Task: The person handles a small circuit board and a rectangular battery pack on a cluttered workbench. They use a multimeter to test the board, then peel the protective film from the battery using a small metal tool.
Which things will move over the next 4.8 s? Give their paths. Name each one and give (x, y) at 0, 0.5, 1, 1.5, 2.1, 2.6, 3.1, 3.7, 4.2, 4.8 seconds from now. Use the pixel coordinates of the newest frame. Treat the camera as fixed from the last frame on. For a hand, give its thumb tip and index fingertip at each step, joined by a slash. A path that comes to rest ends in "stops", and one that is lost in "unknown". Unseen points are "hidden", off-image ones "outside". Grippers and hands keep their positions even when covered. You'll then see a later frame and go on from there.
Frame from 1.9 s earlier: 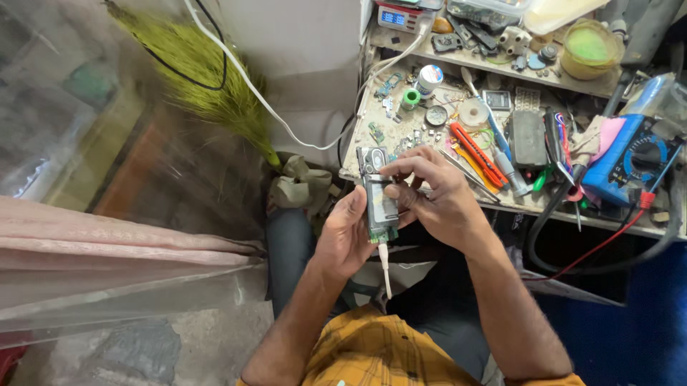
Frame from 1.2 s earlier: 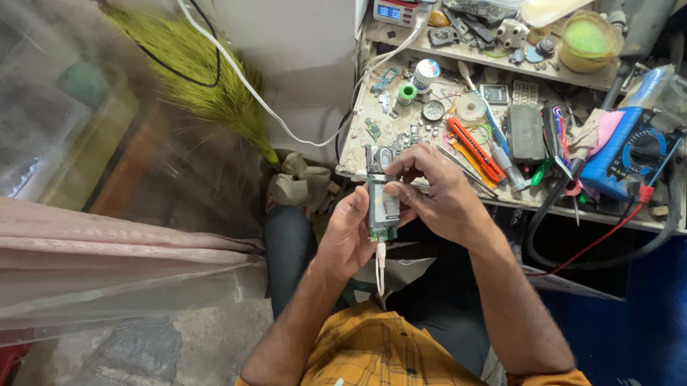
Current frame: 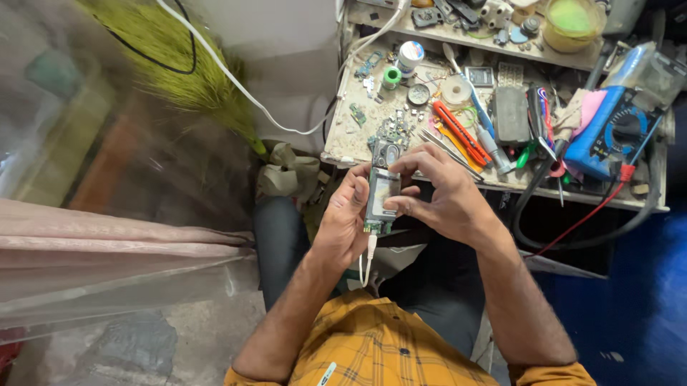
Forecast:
green phone circuit board: (382, 189) (383, 189) (388, 193) (389, 195) (403, 198) (408, 208) (406, 201) (408, 192) (408, 159) (404, 135)
rectangular phone battery: (384, 197) (383, 197) (389, 201) (392, 205) (405, 207) (423, 220) hidden hidden hidden hidden
white charging cable: (365, 282) (365, 284) (372, 289) (375, 293) (374, 299) (387, 318) (395, 276) (390, 277) (391, 253) (393, 240)
left hand: (355, 181)/(382, 164) (354, 174)/(384, 165) (361, 179)/(391, 173) (364, 184)/(388, 190) (393, 205)/(402, 185) (403, 213)/(411, 184) (405, 209)/(400, 193) (403, 191)/(403, 179) (402, 159)/(401, 149) (398, 134)/(397, 129)
right hand: (388, 207)/(396, 170) (405, 222)/(392, 169) (409, 224)/(398, 175) (401, 237)/(397, 181) (405, 237)/(413, 183) (412, 248)/(419, 191) (417, 204)/(412, 198) (421, 193)/(414, 190) (413, 198)/(411, 174) (396, 189)/(434, 152)

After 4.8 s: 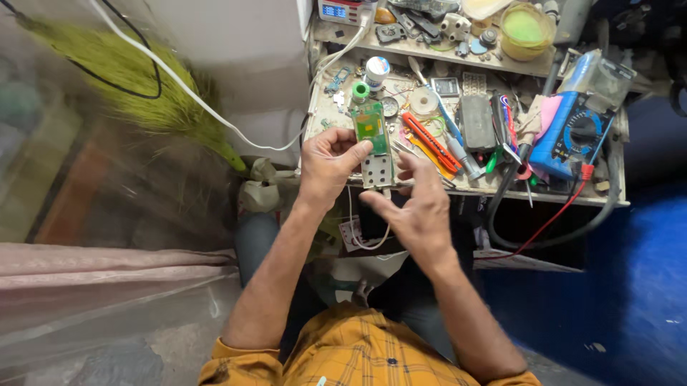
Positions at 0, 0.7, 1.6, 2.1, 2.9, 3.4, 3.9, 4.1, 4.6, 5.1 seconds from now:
right hand: (368, 197)/(402, 158) (365, 185)/(392, 156) (393, 165)/(387, 154) (389, 163)/(384, 156) (387, 164)/(382, 163) stops

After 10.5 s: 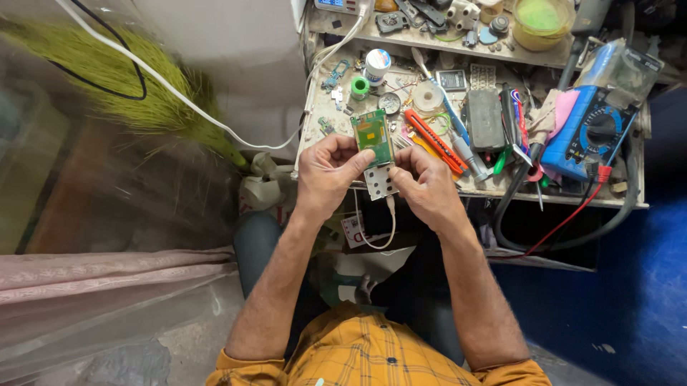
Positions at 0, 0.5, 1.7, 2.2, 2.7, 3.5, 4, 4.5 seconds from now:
green phone circuit board: (375, 153) (374, 154) (374, 154) (375, 154) (374, 154) (342, 176) (331, 200) (331, 206)
white charging cable: (378, 247) (378, 247) (377, 247) (378, 248) (377, 247) (374, 261) (372, 245) (374, 252)
left hand: (369, 154)/(366, 149) (369, 154)/(365, 148) (368, 155)/(365, 149) (369, 154)/(366, 149) (369, 155)/(365, 149) (330, 181)/(325, 171) (322, 204)/(316, 198) (322, 210)/(317, 203)
right hand: (393, 171)/(391, 169) (392, 170)/(390, 168) (392, 170)/(390, 168) (392, 171)/(390, 168) (392, 170)/(389, 168) (370, 229)/(383, 213) (363, 241)/(373, 236) (364, 243)/(372, 244)

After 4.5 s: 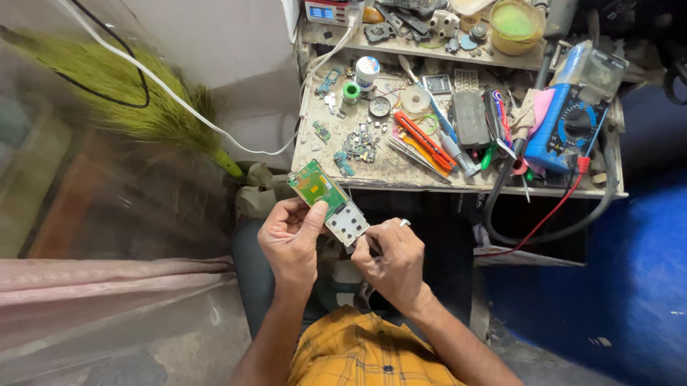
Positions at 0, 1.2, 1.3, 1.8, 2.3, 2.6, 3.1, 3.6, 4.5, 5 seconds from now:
green phone circuit board: (328, 203) (313, 213) (315, 215) (327, 221) (338, 226) (343, 221) (352, 185) (378, 153) (393, 164) (392, 167)
rectangular phone battery: hidden (325, 221) (335, 219) (357, 221) (488, 173) (469, 152) (436, 129) stops
left hand: (320, 207)/(314, 201) (309, 210)/(327, 185) (305, 209)/(333, 187) (317, 218)/(347, 192) (335, 221)/(359, 203) (350, 218)/(355, 211) (357, 193)/(354, 165) (376, 159)/(380, 133) (396, 168)/(398, 148) (390, 161)/(391, 144)
right hand: (361, 236)/(368, 236) (350, 242)/(351, 233) (365, 233)/(365, 223) (362, 229)/(366, 202) (501, 173)/(503, 157) (475, 162)/(485, 149) (443, 143)/(444, 126) (457, 139)/(464, 119) (427, 93)/(433, 90) (435, 76)/(438, 74)

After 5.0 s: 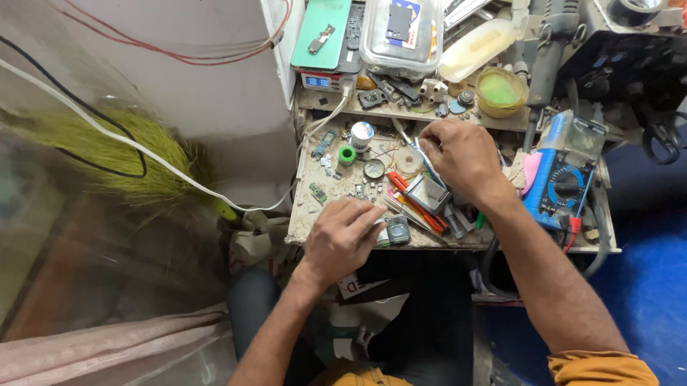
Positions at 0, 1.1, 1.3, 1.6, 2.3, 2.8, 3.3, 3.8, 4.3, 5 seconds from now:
green phone circuit board: (384, 232) (371, 232) stops
small black circuit strip: hidden hidden hidden hidden (432, 51) (413, 87) (368, 171) (383, 143) (384, 131) (367, 90)
left hand: (382, 225)/(382, 209) (358, 239)/(350, 216) (357, 239)/(350, 217) (357, 238)/(349, 217) (359, 238)/(351, 218) (358, 237)/(351, 218) stops
right hand: (421, 141)/(424, 138) (413, 90)/(422, 96) (404, 99)/(424, 98) (401, 99)/(418, 92) (431, 65)/(439, 68) (418, 110)/(418, 106) (382, 176)/(385, 172) (402, 155)/(398, 145) (410, 136)/(404, 127) (381, 102)/(383, 80)

